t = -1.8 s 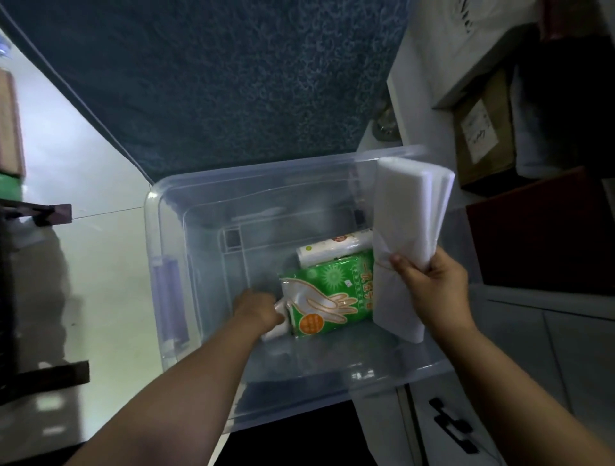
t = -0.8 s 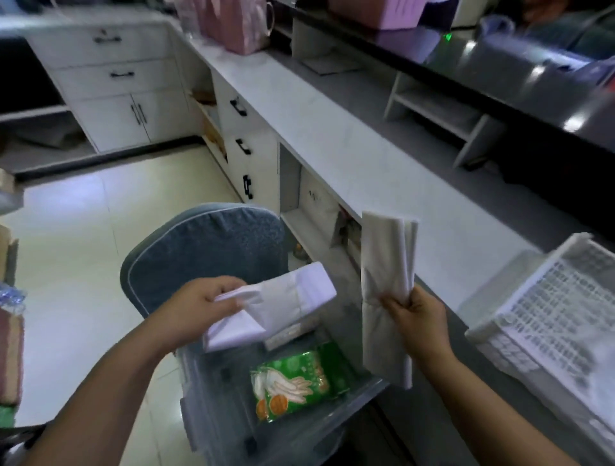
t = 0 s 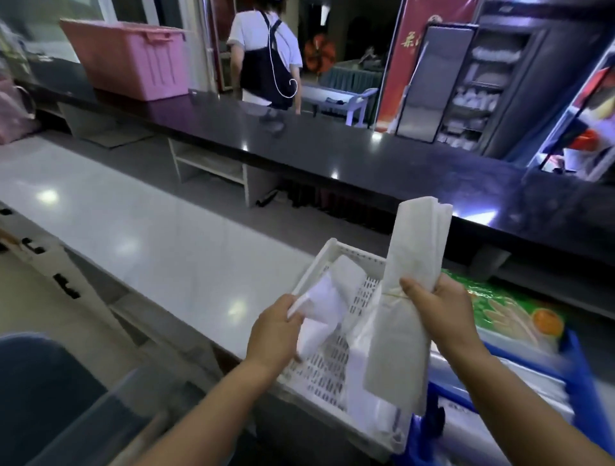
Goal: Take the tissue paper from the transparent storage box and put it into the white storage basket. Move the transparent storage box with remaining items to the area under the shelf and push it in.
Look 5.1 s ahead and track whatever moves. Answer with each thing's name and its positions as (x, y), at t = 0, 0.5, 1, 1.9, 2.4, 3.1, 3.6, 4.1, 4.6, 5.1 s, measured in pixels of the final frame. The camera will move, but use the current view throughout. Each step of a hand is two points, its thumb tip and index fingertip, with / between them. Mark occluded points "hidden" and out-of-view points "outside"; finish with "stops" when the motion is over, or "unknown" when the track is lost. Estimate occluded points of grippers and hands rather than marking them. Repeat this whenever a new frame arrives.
long white tissue paper bundle: (407, 303) (408, 309) (370, 290) (323, 305) (348, 332) (350, 318) (337, 329) stops
folded white tissue paper bundle: (324, 306) (327, 299) (312, 303) stops
loose white tissue paper bundle: (363, 370) (363, 370) (363, 370) (379, 347) (385, 350) (378, 351) (383, 349) stops
left hand: (302, 310)/(309, 310) (319, 331)/(339, 305) (388, 294)/(367, 280) (322, 291)/(316, 293) (358, 342)/(362, 310) (366, 331)/(366, 310) (330, 326)/(334, 311) (106, 418)/(116, 400) outside outside
right hand: (402, 279)/(407, 284) (404, 281)/(407, 281) (370, 264)/(368, 277) (373, 344)/(365, 337) (386, 347)/(374, 336) (374, 319)/(362, 296) (361, 327)/(348, 312) (193, 406)/(186, 404) outside outside

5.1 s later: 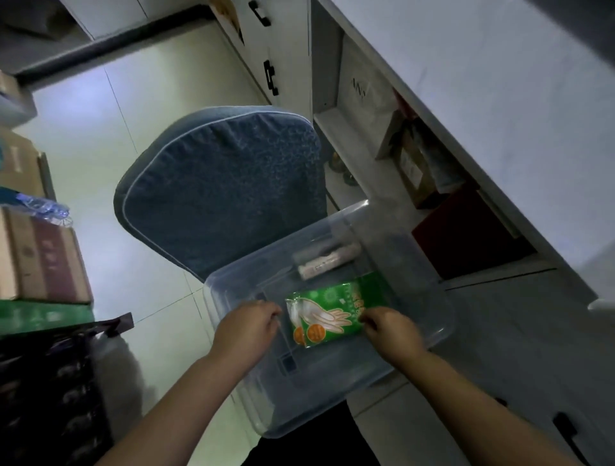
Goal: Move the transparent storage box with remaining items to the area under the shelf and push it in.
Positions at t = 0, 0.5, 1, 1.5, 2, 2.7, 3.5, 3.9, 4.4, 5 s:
transparent storage box: (327, 312) (325, 308) (334, 318) (331, 323) (323, 320) (311, 427) outside outside outside outside
green disposable glove pack: (336, 310) (333, 310) (324, 329) (286, 328) (281, 325) (261, 445) outside outside outside outside
left hand: (274, 315)/(283, 308) (252, 275)/(266, 259) (254, 273)/(271, 260) (253, 270)/(265, 265) (257, 265)/(288, 242) (303, 349)/(293, 337) outside outside unknown
right hand: (364, 322)/(360, 318) (338, 302)/(335, 291) (321, 311)/(323, 303) (287, 322)/(307, 310) (333, 390)/(360, 379) outside outside unknown

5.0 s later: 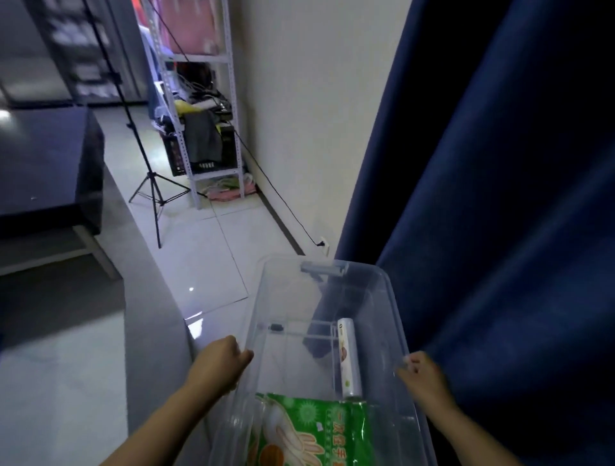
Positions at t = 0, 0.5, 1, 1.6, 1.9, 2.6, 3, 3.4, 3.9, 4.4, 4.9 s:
transparent storage box: (322, 370) (276, 271) (246, 218) (213, 169) (184, 159) (127, 133) (85, 121) (38, 112) (17, 96) (37, 76) (65, 73)
green disposable glove pack: (312, 434) (286, 328) (262, 266) (230, 208) (205, 197) (149, 169) (111, 158) (64, 149) (38, 134) (52, 110) (75, 106)
left hand: (250, 348)/(234, 360) (216, 264)/(210, 272) (198, 213)/(192, 218) (172, 168)/(172, 172) (140, 158)/(142, 160) (79, 128)/(80, 130) (35, 119)/(38, 122) outside outside outside (32, 64)/(34, 65)
right hand: (396, 371)/(403, 371) (328, 251)/(331, 248) (288, 197)/(290, 192) (237, 147)/(238, 142) (205, 136)/(207, 133) (148, 111)/(149, 110) (107, 101)/(109, 97) (67, 97)/(69, 95) (51, 85)/(52, 84) (65, 71)/(66, 67) (86, 67)/(86, 64)

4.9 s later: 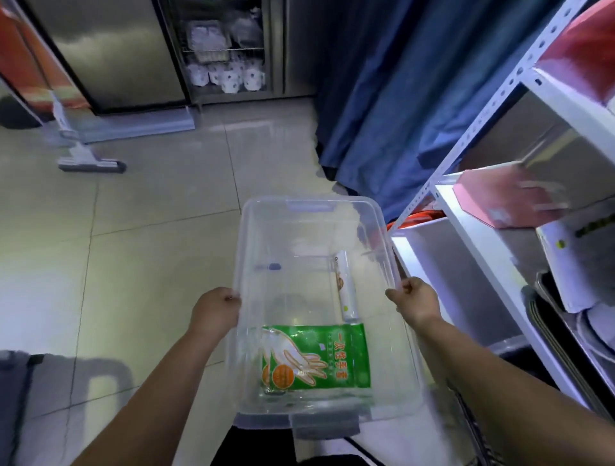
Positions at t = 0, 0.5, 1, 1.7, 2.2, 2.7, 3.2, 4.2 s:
transparent storage box: (322, 307) (322, 259) (326, 272) (329, 275) (334, 274) stops
green disposable glove pack: (315, 357) (318, 297) (325, 299) (331, 300) (339, 306) stops
transparent box lid: (514, 354) (514, 354) (514, 354) (514, 354) (514, 354) (492, 348) (468, 306) (340, 262)
left hand: (235, 301)/(243, 307) (270, 250)/(272, 255) (288, 278)/(291, 275) (296, 285)/(296, 285) (352, 253)/(354, 253) (395, 267)/(397, 268) (366, 256)/(369, 260) (303, 243)/(317, 247)
right hand: (387, 291)/(398, 292) (370, 259)/(376, 257) (361, 269)/(364, 268) (366, 275)/(366, 271) (431, 286)/(429, 279) (520, 333)/(524, 350) (454, 299)/(454, 303) (326, 299)/(336, 295)

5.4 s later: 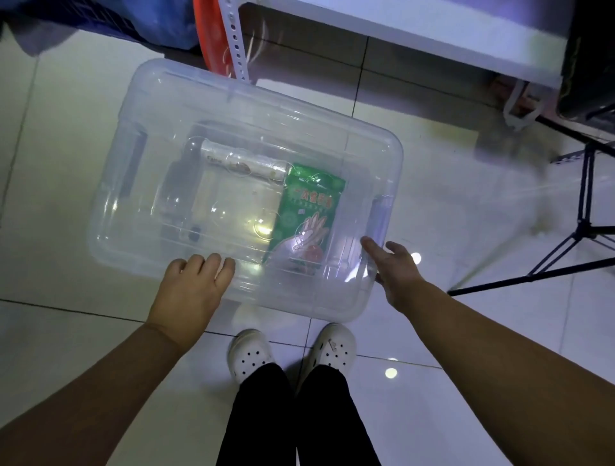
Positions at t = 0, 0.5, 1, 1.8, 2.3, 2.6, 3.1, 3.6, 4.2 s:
transparent storage box: (252, 197) (252, 197) (252, 197) (252, 197) (252, 197) (253, 184) (270, 209) (396, 203) outside
green disposable glove pack: (306, 216) (306, 216) (306, 216) (306, 216) (306, 216) (308, 192) (323, 223) (383, 254) (427, 145)
transparent box lid: (247, 187) (268, 177) (267, 177) (254, 170) (256, 168) (254, 179) (269, 204) (393, 191) outside
left hand: (188, 295)/(216, 260) (272, 284)/(269, 235) (290, 272)/(285, 207) (129, 177)/(133, 183) (125, 178)/(112, 173) (169, 254)/(138, 270) (230, 271)/(229, 297) (244, 220)/(184, 235) outside
right hand: (361, 239)/(380, 245) (386, 205)/(394, 212) (391, 207)/(398, 211) (224, 194)/(216, 153) (234, 183)/(223, 145) (340, 124)/(344, 91) (368, 138)/(387, 131) (605, 194)/(612, 217) outside

